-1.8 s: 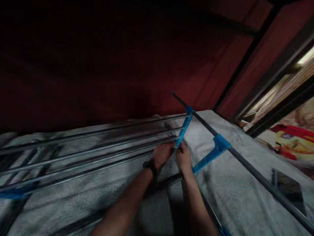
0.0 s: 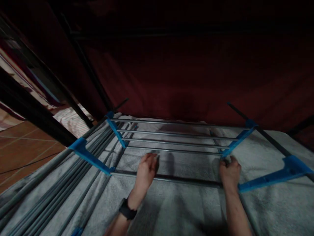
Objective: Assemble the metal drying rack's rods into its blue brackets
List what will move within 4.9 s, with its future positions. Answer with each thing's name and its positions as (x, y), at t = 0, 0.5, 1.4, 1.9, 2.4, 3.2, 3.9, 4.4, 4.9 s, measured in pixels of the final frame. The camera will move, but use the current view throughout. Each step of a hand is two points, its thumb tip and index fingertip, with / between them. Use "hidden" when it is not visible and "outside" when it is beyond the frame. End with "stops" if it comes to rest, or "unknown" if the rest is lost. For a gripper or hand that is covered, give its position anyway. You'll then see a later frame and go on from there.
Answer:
left hand: (154, 160)/(158, 156) (124, 152)/(125, 149) (125, 150)/(128, 149) (126, 151)/(128, 149) (126, 152)/(128, 149) stops
right hand: (222, 161)/(229, 156) (154, 154)/(150, 152) (153, 149)/(149, 149) (152, 150)/(150, 150) (153, 151)/(150, 150) stops

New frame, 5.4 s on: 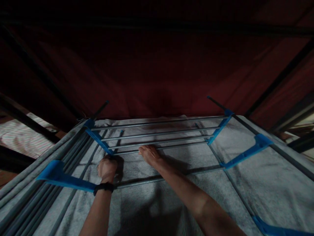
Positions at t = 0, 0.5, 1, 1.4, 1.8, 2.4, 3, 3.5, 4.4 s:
right hand: (139, 154)/(139, 154) (140, 154)/(139, 153) (140, 155)/(140, 155) (140, 155)/(140, 155) (141, 154)/(140, 155) (141, 154)/(140, 155) (141, 154)/(140, 155) (141, 154)/(141, 155) (117, 158)/(118, 159)

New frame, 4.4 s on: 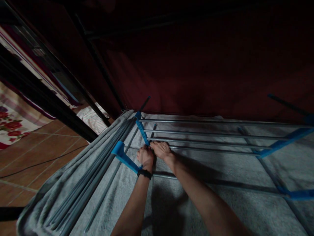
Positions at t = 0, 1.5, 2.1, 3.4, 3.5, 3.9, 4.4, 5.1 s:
metal drying rack with blue brackets: (196, 157) hidden (194, 153) (192, 154) (191, 153) (191, 153) (190, 152) (194, 156)
thin gray metal rod: (197, 148) (197, 146) (195, 144) (194, 140) stops

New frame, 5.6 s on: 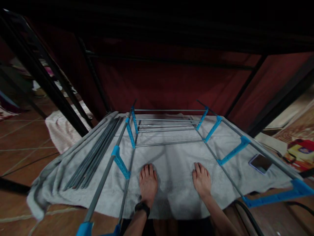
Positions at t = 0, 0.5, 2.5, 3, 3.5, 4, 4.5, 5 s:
left hand: (153, 172)/(151, 165) (153, 172)/(152, 165) (148, 177)/(150, 166) (150, 173)/(150, 165) stops

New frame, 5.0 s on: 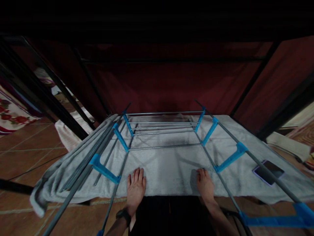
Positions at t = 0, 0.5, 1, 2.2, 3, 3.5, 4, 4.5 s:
left hand: (142, 179)/(143, 170) (143, 178)/(143, 170) (144, 175)/(143, 170) (172, 136)/(175, 131) (191, 124)/(195, 122) (193, 121)/(198, 119) stops
right hand: (200, 176)/(197, 173) (199, 176)/(197, 173) (199, 175)/(197, 174) (198, 131)/(200, 125) (198, 124)/(198, 119) (197, 123)/(198, 118) stops

